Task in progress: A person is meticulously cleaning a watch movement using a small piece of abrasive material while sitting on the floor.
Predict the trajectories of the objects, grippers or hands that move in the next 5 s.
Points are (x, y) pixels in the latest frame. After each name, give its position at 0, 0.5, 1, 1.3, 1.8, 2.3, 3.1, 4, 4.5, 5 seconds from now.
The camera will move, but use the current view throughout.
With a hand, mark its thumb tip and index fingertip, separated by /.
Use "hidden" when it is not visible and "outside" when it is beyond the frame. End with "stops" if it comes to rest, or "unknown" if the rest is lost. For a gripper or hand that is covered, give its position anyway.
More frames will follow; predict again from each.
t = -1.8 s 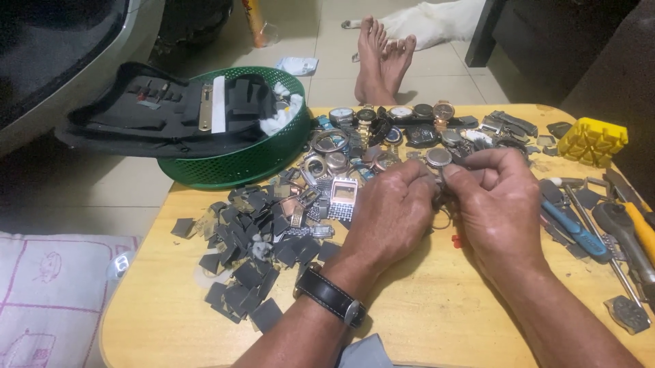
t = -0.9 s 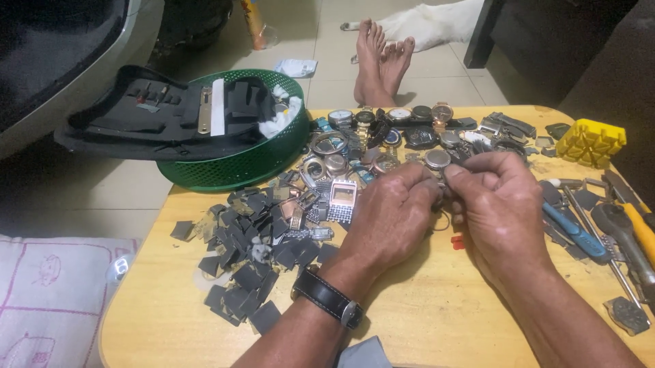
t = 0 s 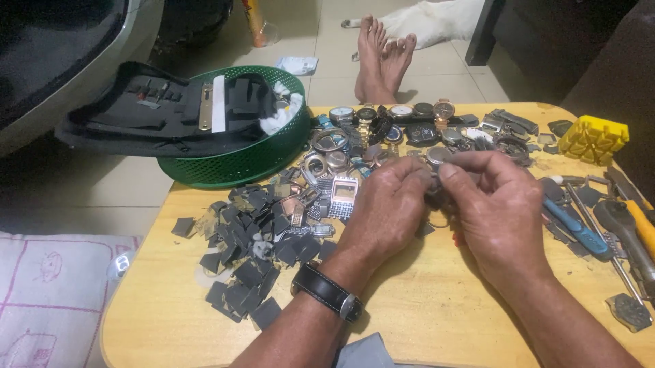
left hand: (423, 175)/(433, 199) (422, 173)/(434, 194) (423, 177)/(433, 203) (426, 181)/(431, 208) (418, 176)/(427, 198) (421, 176)/(429, 200) (431, 170)/(436, 192) (419, 172)/(427, 196) (415, 166)/(428, 185) (420, 168)/(429, 184)
right hand: (449, 175)/(453, 163) (451, 172)/(455, 158) (444, 173)/(449, 161) (446, 179)/(446, 167) (440, 184)/(442, 170) (449, 174)/(452, 161) (455, 170)/(463, 147) (447, 175)/(452, 161) (436, 180)/(433, 164) (438, 182)/(436, 160)

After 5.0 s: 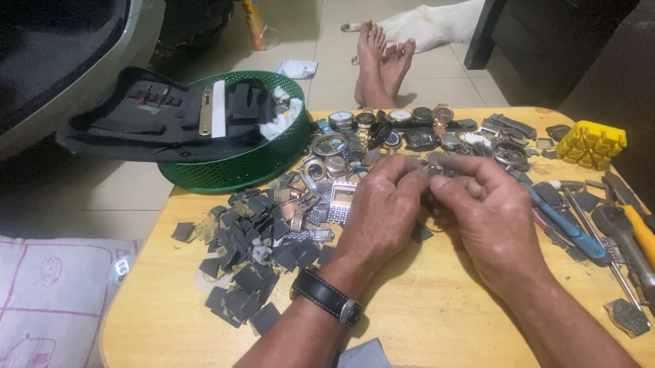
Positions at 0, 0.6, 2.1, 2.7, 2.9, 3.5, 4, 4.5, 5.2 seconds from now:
small metal watch case: (431, 178) (433, 181) (433, 184) (434, 186) stops
left hand: (420, 172)/(429, 188) (424, 175)/(434, 193) (421, 178)/(437, 188) (418, 178)/(430, 197) (419, 179)/(430, 200) stops
right hand: (439, 186)/(437, 164) (450, 180)/(436, 177) (462, 176)/(450, 158) (447, 180)/(440, 160) (444, 181)/(446, 156) (450, 182)/(454, 159) (451, 183)/(458, 162) (451, 181)/(454, 164) (450, 177)/(458, 159)

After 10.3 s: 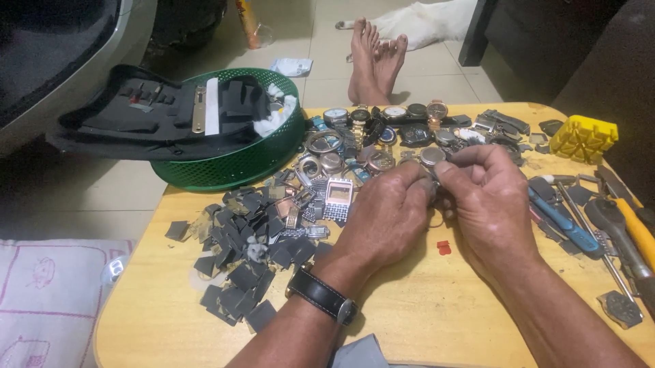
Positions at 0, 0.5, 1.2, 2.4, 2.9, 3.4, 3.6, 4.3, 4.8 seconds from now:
left hand: (424, 181)/(431, 204) (423, 180)/(430, 201) (420, 180)/(428, 204) (417, 183)/(427, 205) (412, 174)/(425, 193) stops

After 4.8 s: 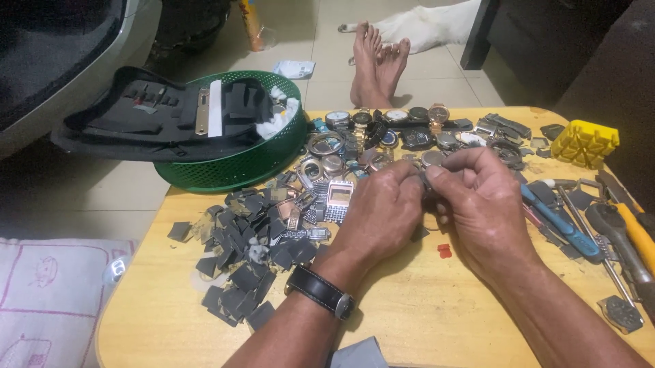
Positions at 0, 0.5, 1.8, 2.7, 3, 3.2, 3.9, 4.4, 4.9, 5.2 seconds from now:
left hand: (415, 180)/(425, 203) (414, 180)/(423, 205) (417, 181)/(426, 204) (416, 181)/(427, 202) (415, 181)/(426, 204) (415, 180)/(424, 204) (414, 182)/(422, 204) (413, 177)/(423, 198) (420, 180)/(432, 202) (428, 170)/(427, 199)
right hand: (436, 174)/(444, 161) (437, 171)/(445, 161) (436, 172)/(446, 159) (434, 171)/(443, 158) (432, 172)/(442, 158) (430, 172)/(440, 159) (433, 173)/(444, 158) (433, 175)/(442, 159) (443, 168)/(456, 154) (442, 167)/(453, 157)

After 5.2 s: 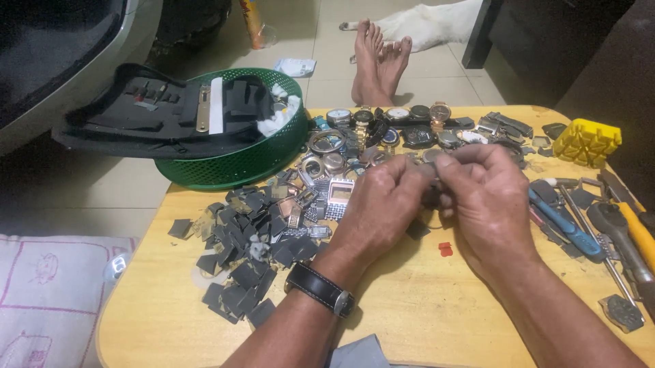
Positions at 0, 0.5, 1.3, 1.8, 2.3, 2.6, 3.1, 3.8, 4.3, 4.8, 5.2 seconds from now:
small dark sandpaper piece: (435, 165) (430, 164) (429, 163) (430, 162) (425, 166) (437, 161) (428, 166) (431, 164) (424, 171) (427, 171) (421, 172)
left hand: (429, 167)/(428, 197) (411, 175)/(423, 198) (410, 171)/(422, 196) (409, 172)/(421, 197) (408, 171)/(420, 193) (412, 170)/(428, 191) (418, 171)/(428, 192) (417, 169)/(428, 190) (407, 171)/(419, 189) stops
right hand: (443, 165)/(454, 154) (436, 167)/(445, 157) (435, 166)/(444, 158) (434, 166)/(442, 157) (431, 167)/(439, 156) (445, 160)/(449, 151) (435, 168)/(436, 156) (437, 167)/(442, 150) (428, 177)/(429, 156) (431, 174)/(442, 155) (429, 177)/(436, 156)

